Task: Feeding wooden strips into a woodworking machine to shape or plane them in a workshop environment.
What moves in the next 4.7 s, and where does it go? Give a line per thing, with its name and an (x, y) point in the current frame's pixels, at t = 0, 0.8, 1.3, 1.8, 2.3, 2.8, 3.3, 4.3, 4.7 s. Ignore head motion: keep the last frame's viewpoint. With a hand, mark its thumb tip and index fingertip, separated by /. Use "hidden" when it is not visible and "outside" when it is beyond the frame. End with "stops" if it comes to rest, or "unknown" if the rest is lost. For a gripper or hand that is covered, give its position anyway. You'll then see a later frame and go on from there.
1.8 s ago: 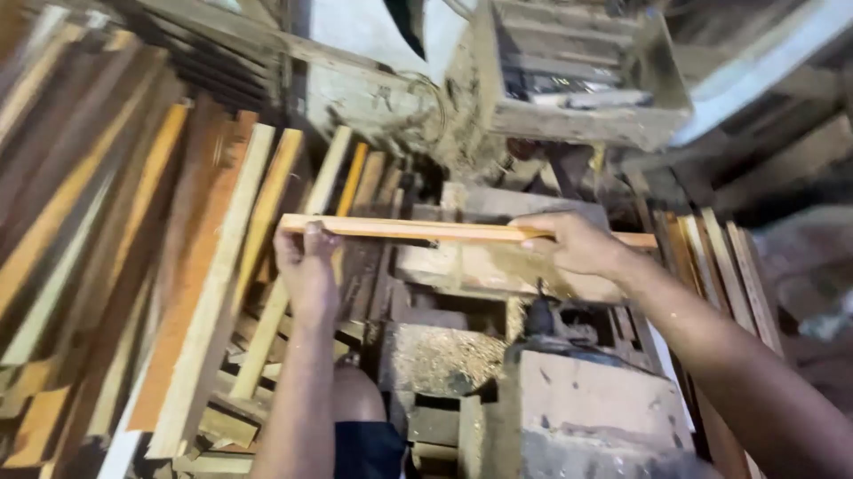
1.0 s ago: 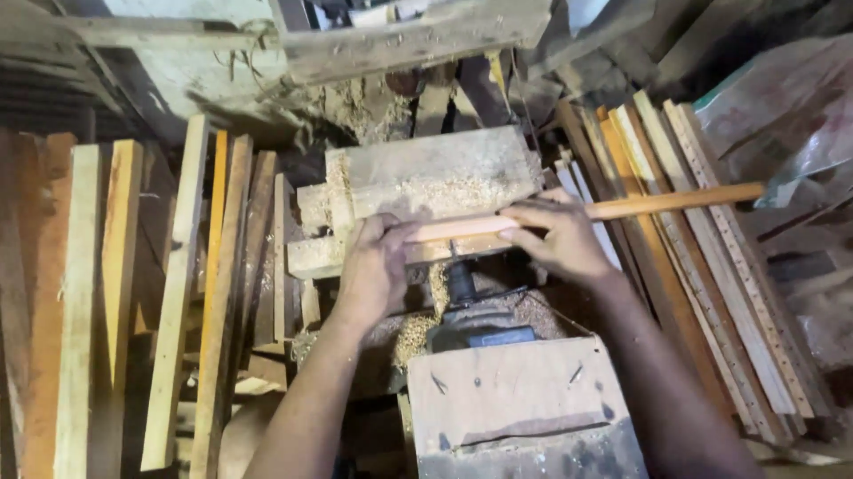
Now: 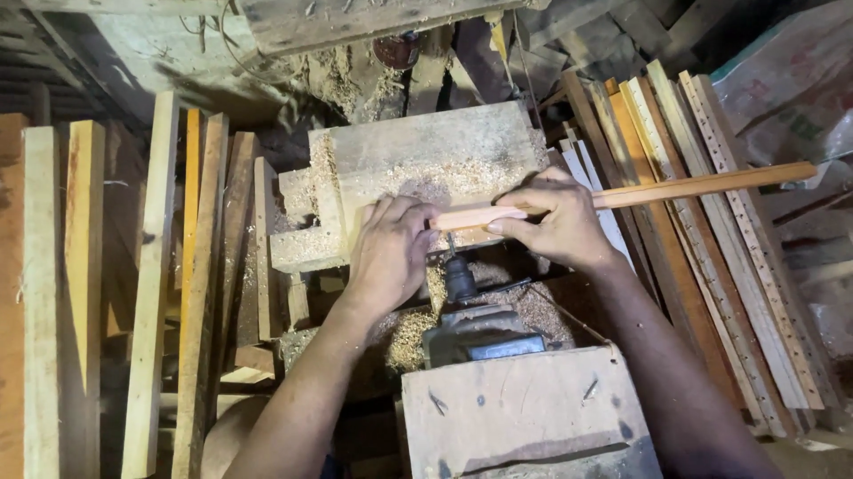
orange wooden strip: (596, 200) (587, 205) (580, 207) (567, 206) (559, 206) (556, 208) (539, 211) (531, 213) (524, 211)
left hand: (433, 233)/(436, 219) (427, 241)/(422, 225) (421, 243)/(420, 228) (402, 243)/(400, 228) (422, 243)/(417, 221) (421, 245)/(413, 231) (400, 244)/(391, 229) (422, 244)/(409, 224) (416, 241)/(402, 227)
right hand: (495, 227)/(501, 207) (479, 229)/(484, 212) (478, 232)/(480, 211) (499, 230)/(505, 211) (482, 231)/(485, 214) (477, 233)/(481, 218) (496, 232)/(505, 209) (475, 231)/(482, 213) (473, 233)/(481, 211)

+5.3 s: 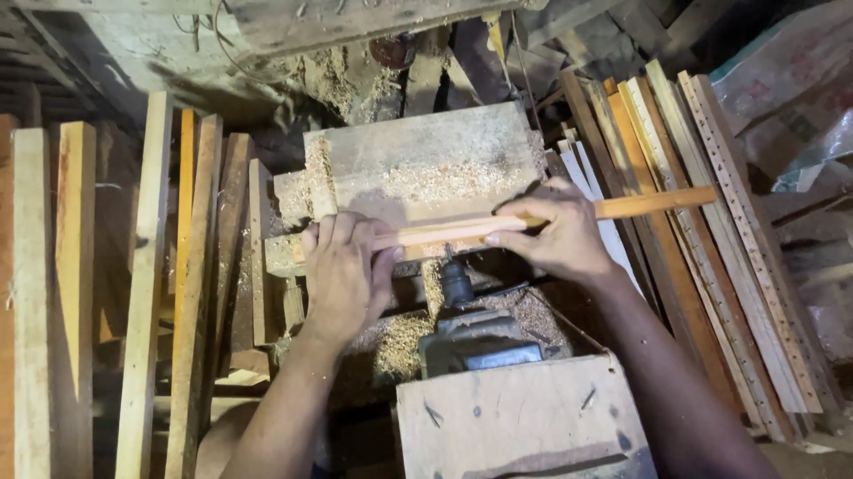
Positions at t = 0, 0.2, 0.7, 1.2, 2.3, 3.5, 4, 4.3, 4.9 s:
orange wooden strip: (508, 224) (499, 216) (484, 223) (465, 220) (443, 225) (422, 233) (403, 229) (399, 234) (378, 234)
left hand: (396, 248)/(385, 238) (415, 240)/(406, 225) (419, 245)/(411, 228) (400, 244)/(388, 226) (418, 245)/(406, 225) stops
right hand: (493, 238)/(502, 218) (489, 224)/(493, 207) (472, 236)/(479, 217) (491, 233)/(500, 209) (471, 234)/(480, 212) (487, 239)/(499, 215) (485, 230)/(491, 212) stops

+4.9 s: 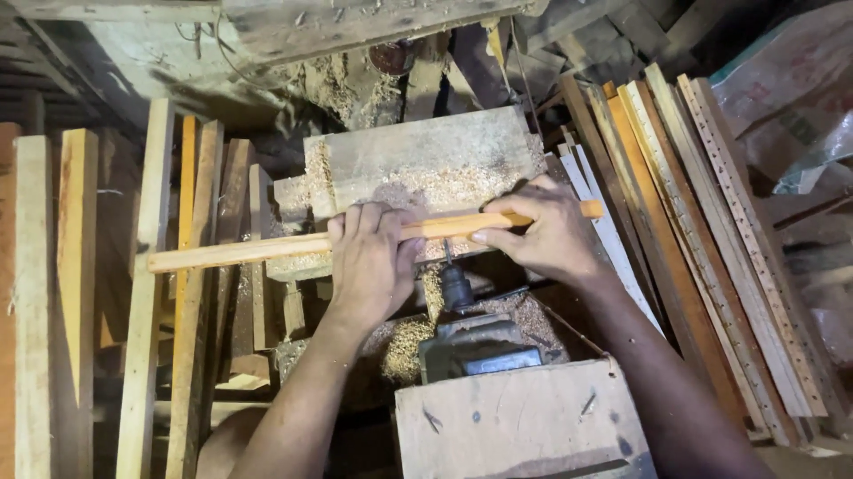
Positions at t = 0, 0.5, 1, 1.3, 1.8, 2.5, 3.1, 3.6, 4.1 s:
orange wooden strip: (378, 237) (369, 232) (353, 239) (352, 243) (333, 242) (317, 242) (313, 244) (288, 248) (280, 244)

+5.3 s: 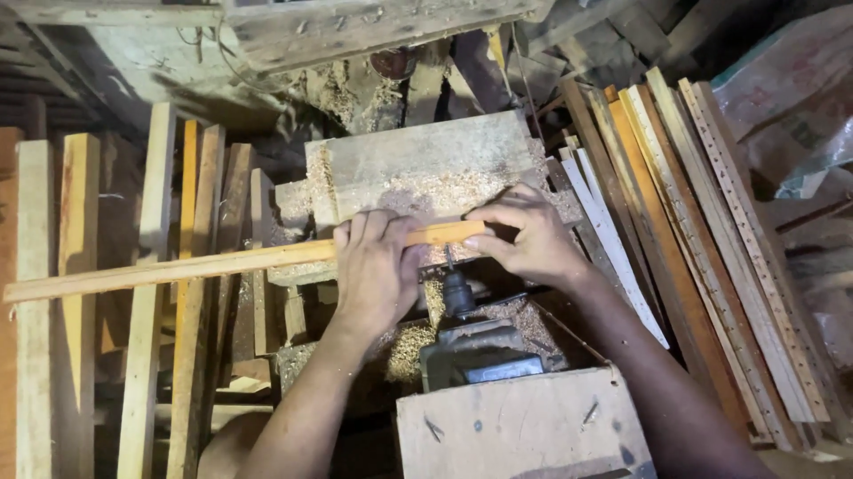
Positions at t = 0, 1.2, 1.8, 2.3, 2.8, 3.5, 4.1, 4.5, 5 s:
orange wooden strip: (251, 259) (225, 264) (223, 269) (292, 239) (616, 187) (643, 202) stops
pale wooden strip with dark knot: (35, 314) (35, 314) (35, 314) (35, 314) (35, 314) (35, 314) (120, 318) (124, 320) (197, 272)
left hand: (421, 253)/(416, 232) (423, 252)/(417, 232) (424, 255)/(420, 238) (386, 250)/(397, 227) (597, 245)/(619, 199) (383, 309)/(364, 260) (78, 458)/(19, 473) outside (148, 473)/(163, 442)
right hand: (469, 240)/(468, 219) (460, 242)/(458, 219) (467, 251)/(462, 228) (476, 263)/(480, 207) (699, 330)/(710, 311) (645, 331)/(638, 291) outside/(74, 459) (129, 443)/(121, 394) (74, 414)/(77, 397)

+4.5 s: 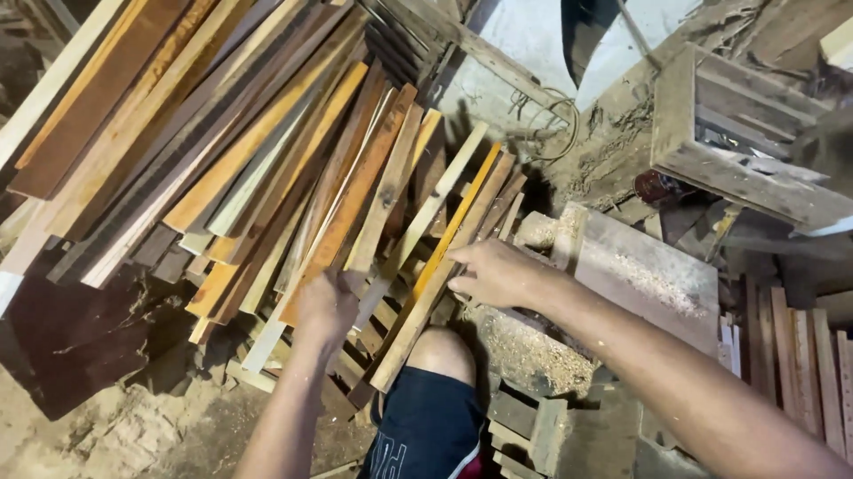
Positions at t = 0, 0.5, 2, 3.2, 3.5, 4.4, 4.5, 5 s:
pale wooden strip with dark knot: (375, 220) (471, 224) (731, 364) (724, 365) (723, 365) (704, 360) (705, 362) (699, 354)
left hand: (351, 290)/(348, 294) (490, 305)/(488, 297) (624, 308)/(633, 293) (628, 309)/(632, 296) (627, 313)/(633, 302) (602, 303)/(610, 291) (605, 304)/(612, 294) (611, 310)/(618, 293)
right hand: (448, 286)/(441, 258) (465, 251)/(468, 244) (679, 332)/(691, 316) (663, 328)/(679, 314) (666, 330)/(678, 317) (681, 342)/(698, 327) (681, 344)/(699, 331) (673, 331)/(688, 318)

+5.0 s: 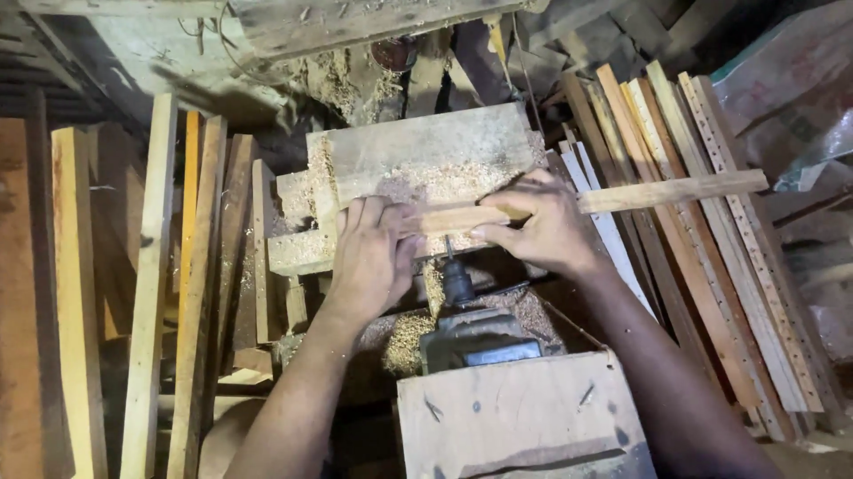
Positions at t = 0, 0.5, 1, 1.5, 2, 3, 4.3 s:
pale wooden strip with dark knot: (553, 205) (537, 198) (532, 212) (528, 210) (523, 213) (489, 217) (466, 225)
left hand: (412, 246)/(409, 221) (390, 242)/(384, 218) (390, 251)/(387, 230) (414, 243)/(403, 219) (406, 245)/(395, 221) (413, 248)/(403, 220) (392, 253)/(381, 230)
right hand: (479, 232)/(484, 208) (496, 225)/(501, 193) (498, 234)/(508, 208) (480, 228)/(486, 204) (477, 231)/(484, 201) (484, 231)/(496, 208) (502, 236)/(512, 209)

